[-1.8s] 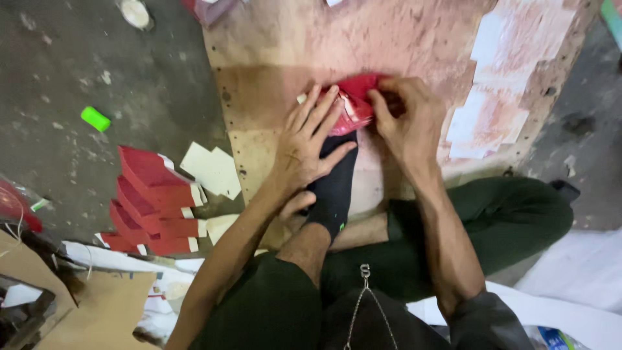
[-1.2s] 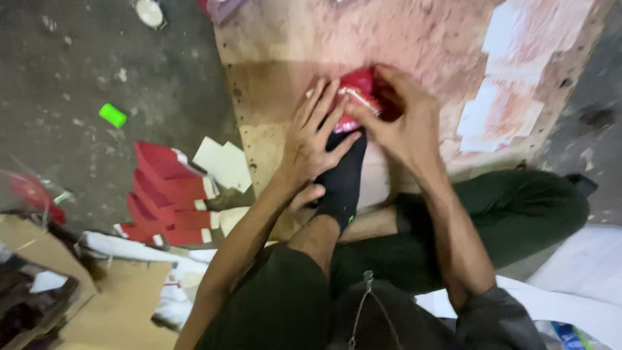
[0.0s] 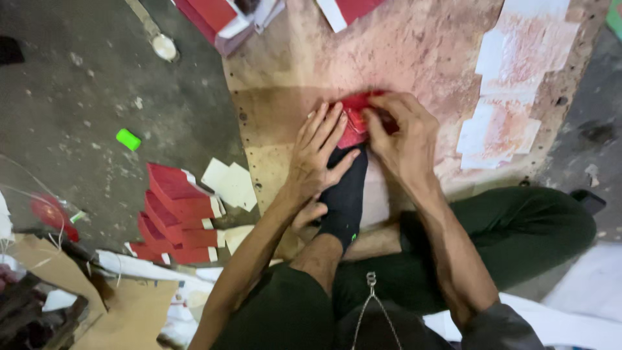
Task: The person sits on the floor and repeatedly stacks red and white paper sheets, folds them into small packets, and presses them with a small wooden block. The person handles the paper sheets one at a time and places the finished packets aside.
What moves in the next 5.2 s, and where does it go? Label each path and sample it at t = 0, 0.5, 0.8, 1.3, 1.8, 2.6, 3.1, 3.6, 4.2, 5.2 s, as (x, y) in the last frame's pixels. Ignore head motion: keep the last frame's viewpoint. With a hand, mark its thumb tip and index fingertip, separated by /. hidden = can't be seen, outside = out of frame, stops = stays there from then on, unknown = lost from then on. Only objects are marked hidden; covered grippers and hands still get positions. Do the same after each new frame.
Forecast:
stack of folded red paper sheets: (357, 117) (352, 109) (352, 114) (353, 119) (350, 116) (349, 109) (343, 109) (351, 97) (351, 112) (355, 100)
left hand: (357, 149)/(345, 113) (351, 149)/(342, 120) (352, 150)/(338, 113) (350, 149)/(339, 115) (350, 145)/(337, 112) (350, 142)/(335, 110) (348, 141)/(331, 108) (348, 139)/(334, 110) stops
right hand: (374, 107)/(379, 92) (374, 110)/(382, 90) (368, 107)/(381, 89) (361, 112)/(376, 90) (363, 103)/(377, 86) (362, 102)/(370, 85) (359, 102)/(367, 87) (354, 110)/(374, 72) (357, 105)/(368, 82) (350, 112)/(365, 88)

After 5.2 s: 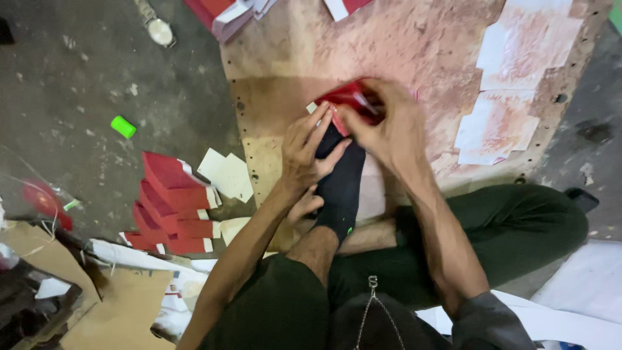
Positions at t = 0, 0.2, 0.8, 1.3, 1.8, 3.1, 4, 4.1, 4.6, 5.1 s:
stack of folded red paper sheets: (350, 103) (351, 105) (342, 112) (361, 101) (387, 102) (383, 112) stops
bundle of red and white paper sheets: (346, 7) (346, 7) (346, 7) (346, 7) (346, 7) hidden (351, 134) (354, 152) (367, 128) (367, 138)
left hand: (342, 145)/(328, 116) (343, 145)/(328, 115) (343, 146)/(324, 113) (351, 133)/(348, 96) (388, 162)/(400, 105) unknown
right hand: (345, 115)/(360, 92) (338, 119)/(358, 92) (347, 110)/(362, 87) (357, 116)/(361, 96) (412, 122)/(424, 100) (418, 126)/(434, 109) (362, 139)/(375, 150) (362, 141)/(368, 142) (381, 159)/(383, 139) (596, 194)/(599, 177)

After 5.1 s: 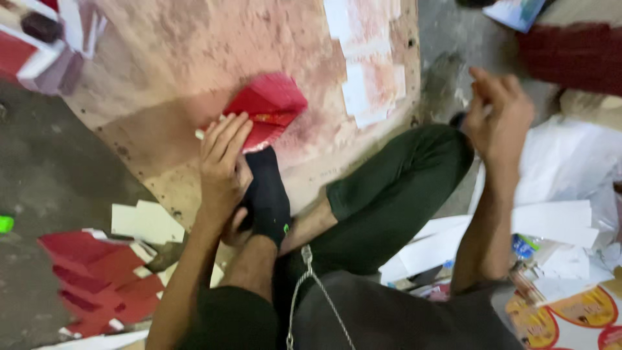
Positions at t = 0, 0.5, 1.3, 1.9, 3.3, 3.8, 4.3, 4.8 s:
bundle of red and white paper sheets: (253, 122) (257, 128) (261, 134) (255, 124) (254, 138) (242, 125) (238, 115) (243, 118)
left hand: (239, 154)/(252, 128) (252, 149)/(247, 120) (265, 165)/(253, 130) (267, 162)/(251, 130) (269, 160)/(246, 126) (265, 155)/(241, 123) (261, 152)/(235, 119) (261, 151)/(234, 118)
right hand: (467, 103)/(462, 87) (460, 96)/(462, 76) (279, 115)/(288, 101) (278, 116)/(287, 97) (265, 110)/(271, 94) (265, 106)/(269, 90) (251, 110)/(258, 90) (253, 107)/(260, 88)

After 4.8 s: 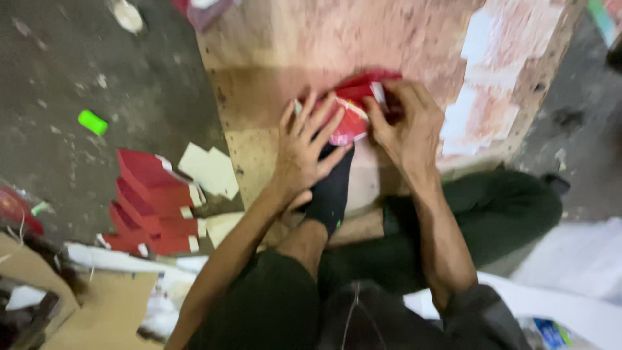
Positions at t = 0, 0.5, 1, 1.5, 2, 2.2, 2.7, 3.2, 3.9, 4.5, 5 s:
bundle of red and white paper sheets: (350, 115) (352, 122) (345, 124) (344, 111) (348, 104) (347, 107) (349, 124) (343, 130) (339, 115) (334, 111) (336, 109)
left hand: (346, 150)/(338, 111) (346, 148)/(337, 111) (345, 147)/(334, 107) (344, 144)/(332, 104) (344, 141)/(333, 101) (343, 140)/(330, 98) (343, 152)/(332, 116) (341, 157)/(333, 125) (337, 143)/(324, 110) (335, 142)/(321, 116) (331, 143)/(323, 115)
right hand: (364, 108)/(379, 93) (366, 105)/(377, 91) (362, 107)/(373, 94) (362, 103)/(372, 86) (361, 98)/(373, 78) (368, 92)/(376, 76) (362, 108)/(372, 90) (357, 118)/(368, 99) (349, 104)/(360, 84) (345, 104)/(360, 85) (348, 97)/(361, 77)

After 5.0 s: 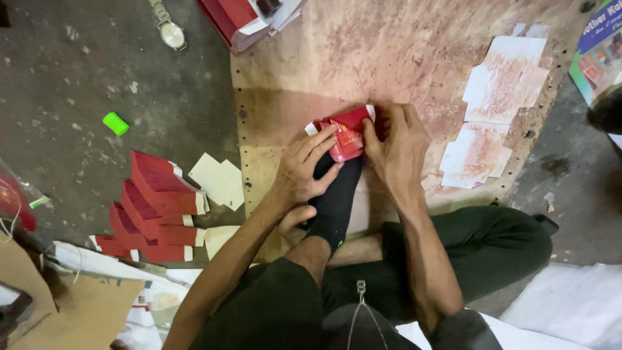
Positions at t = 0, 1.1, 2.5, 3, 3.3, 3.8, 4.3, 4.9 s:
stack of folded red paper sheets: (390, 115) (390, 115) (390, 115) (369, 119) (365, 111) (380, 148) (359, 162) (372, 132)
left hand: (338, 164)/(333, 137) (341, 163)/(330, 128) (335, 159)/(326, 129) (346, 143)/(345, 108) (357, 161)/(359, 123) (360, 125)/(358, 107) (372, 152)/(376, 140) (344, 167)/(365, 121)
right hand: (359, 122)/(372, 105) (351, 129)/(361, 110) (348, 130)/(353, 115) (353, 141)/(356, 115) (374, 126)/(387, 111) (397, 137)/(419, 127) (394, 146)/(403, 124) (336, 198)/(381, 149)

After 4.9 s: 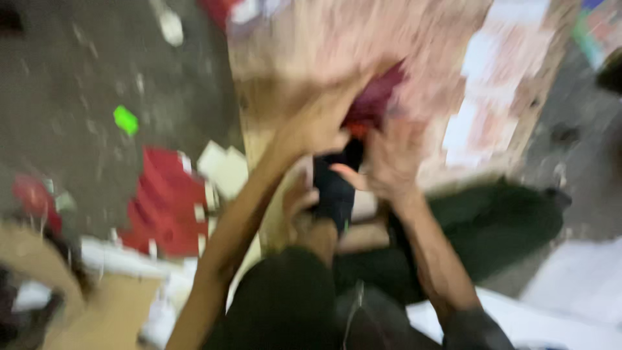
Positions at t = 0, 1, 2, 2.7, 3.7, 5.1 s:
stack of folded red paper sheets: (372, 99) (371, 100) (379, 100) (365, 57) (231, 163) outside
left hand: (347, 141)/(367, 90) (361, 106)/(361, 81) (369, 116)/(363, 93) (363, 70)/(348, 53) (240, 168)/(245, 154) outside
right hand: (338, 172)/(383, 118) (343, 151)/(388, 79) (421, 88)/(400, 82) (319, 140)/(365, 80) (257, 116)/(256, 81) outside

